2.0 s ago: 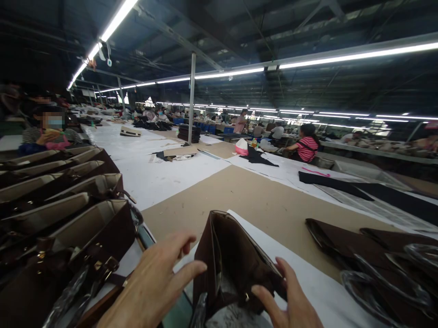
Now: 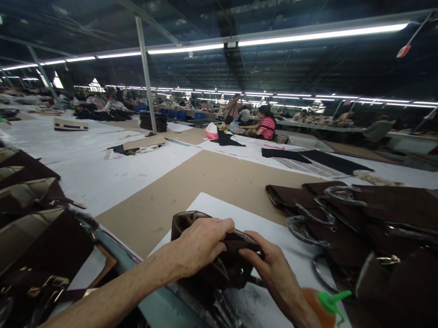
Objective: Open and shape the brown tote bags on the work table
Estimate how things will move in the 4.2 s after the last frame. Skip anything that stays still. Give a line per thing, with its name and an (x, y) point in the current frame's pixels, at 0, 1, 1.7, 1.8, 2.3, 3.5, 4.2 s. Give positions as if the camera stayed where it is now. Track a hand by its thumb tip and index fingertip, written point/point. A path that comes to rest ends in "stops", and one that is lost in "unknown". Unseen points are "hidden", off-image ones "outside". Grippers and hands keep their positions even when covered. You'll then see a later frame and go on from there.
brown tote bag: (216, 266) (215, 272) (215, 261) (214, 260) (210, 257) stops
left hand: (220, 245)/(227, 244) (221, 256)/(228, 268) (204, 226)/(204, 235) (201, 223)/(202, 232) (197, 225)/(195, 232) stops
right hand: (244, 249)/(240, 240) (244, 253)/(241, 237) (242, 240)/(238, 241) (243, 241)/(237, 236) (239, 239)/(238, 242) (240, 233)/(238, 231) (239, 227)/(238, 234)

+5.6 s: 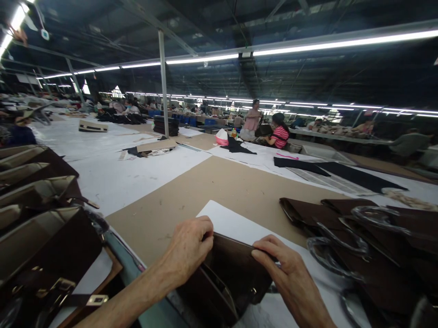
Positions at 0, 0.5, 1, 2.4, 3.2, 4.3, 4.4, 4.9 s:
brown tote bag: (226, 278) (224, 281) (222, 282) (220, 284) (213, 280) (222, 264) (223, 265) (219, 263)
left hand: (205, 239)/(205, 244) (206, 240)/(207, 247) (205, 240)/(207, 248) (200, 239)/(206, 242) (200, 236)/(207, 239) (216, 232)/(215, 208) (208, 248)/(205, 211) (190, 243)/(203, 233)
right hand: (255, 249)/(251, 254) (242, 247)/(246, 262) (241, 247)/(243, 260) (230, 244)/(226, 236) (216, 235)/(215, 238) (238, 223)/(235, 226) (236, 223)/(233, 225) (239, 227)/(240, 233)

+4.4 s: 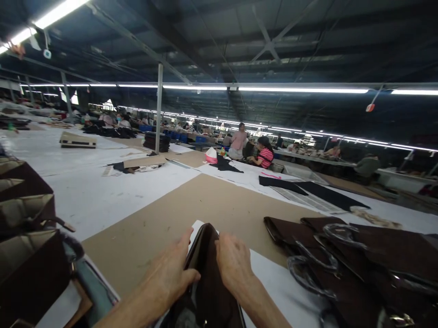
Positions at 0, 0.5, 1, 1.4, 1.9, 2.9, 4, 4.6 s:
brown tote bag: (207, 287) (203, 286) (197, 293) (204, 299) (201, 295) (199, 293) (201, 295) (203, 297)
left hand: (193, 269)/(192, 231) (176, 265)/(188, 254) (165, 271)/(173, 270) (178, 267)/(193, 239) (205, 258)/(210, 247) (212, 251)/(219, 250) (216, 248)/(220, 252) (224, 255)/(226, 261)
right hand: (221, 242)/(218, 245) (224, 247)/(224, 253) (235, 268)/(236, 280) (231, 265)/(233, 277) (234, 269)/(237, 279) (229, 256)/(226, 262) (228, 249)/(227, 260) (227, 254)/(227, 269)

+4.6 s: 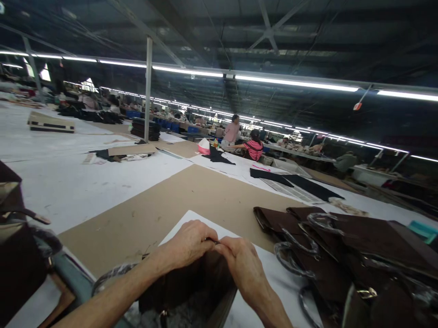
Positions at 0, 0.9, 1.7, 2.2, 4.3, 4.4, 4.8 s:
left hand: (217, 246)/(218, 251) (189, 245)/(188, 254) (190, 244)/(187, 254) (189, 240)/(185, 251) unknown
right hand: (220, 244)/(220, 258) (211, 239)/(209, 250) (203, 242)/(201, 252) (221, 245)/(220, 258) unknown

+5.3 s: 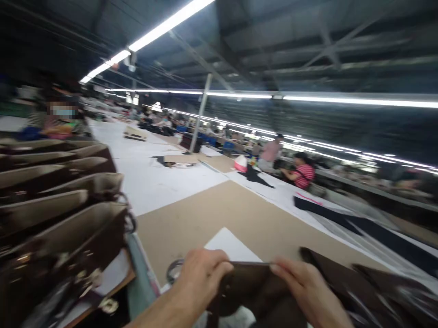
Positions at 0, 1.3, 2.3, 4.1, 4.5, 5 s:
brown tote bag: (246, 293) (256, 313) (263, 316) (246, 322) (240, 308) (241, 302)
left hand: (231, 268)/(233, 281) (223, 272)/(223, 281) (200, 237)/(196, 223) (225, 262)/(238, 258) (219, 262)/(239, 265) (230, 267)/(238, 268)
right hand: (274, 268)/(273, 271) (287, 282)/(295, 306) (303, 283)/(284, 272) outside/(291, 327) (288, 306)/(286, 313) (288, 298)/(283, 302)

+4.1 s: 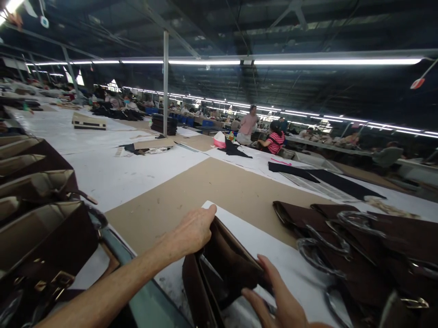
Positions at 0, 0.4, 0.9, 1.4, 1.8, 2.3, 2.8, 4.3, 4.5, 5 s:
brown tote bag: (222, 269) (217, 260) (218, 255) (217, 253) (217, 253) (216, 255) (213, 260) (211, 263) (214, 267) (246, 277)
left hand: (201, 229)/(213, 222) (194, 231)/(213, 228) (205, 231)/(213, 230) (211, 227)/(213, 230) (212, 225)/(213, 230) (213, 226)/(213, 231) (212, 227)/(214, 229) (205, 234)/(207, 216) (212, 234)/(208, 212) (217, 274)/(213, 231)
right hand: (250, 288)/(259, 259) (256, 246)/(255, 251) (256, 240)/(253, 244) (255, 233)/(248, 223) (250, 230)/(244, 231) (236, 226)/(233, 231) (219, 221)/(221, 231) (210, 223)/(207, 227) (213, 223)/(211, 228) (252, 233)/(256, 241)

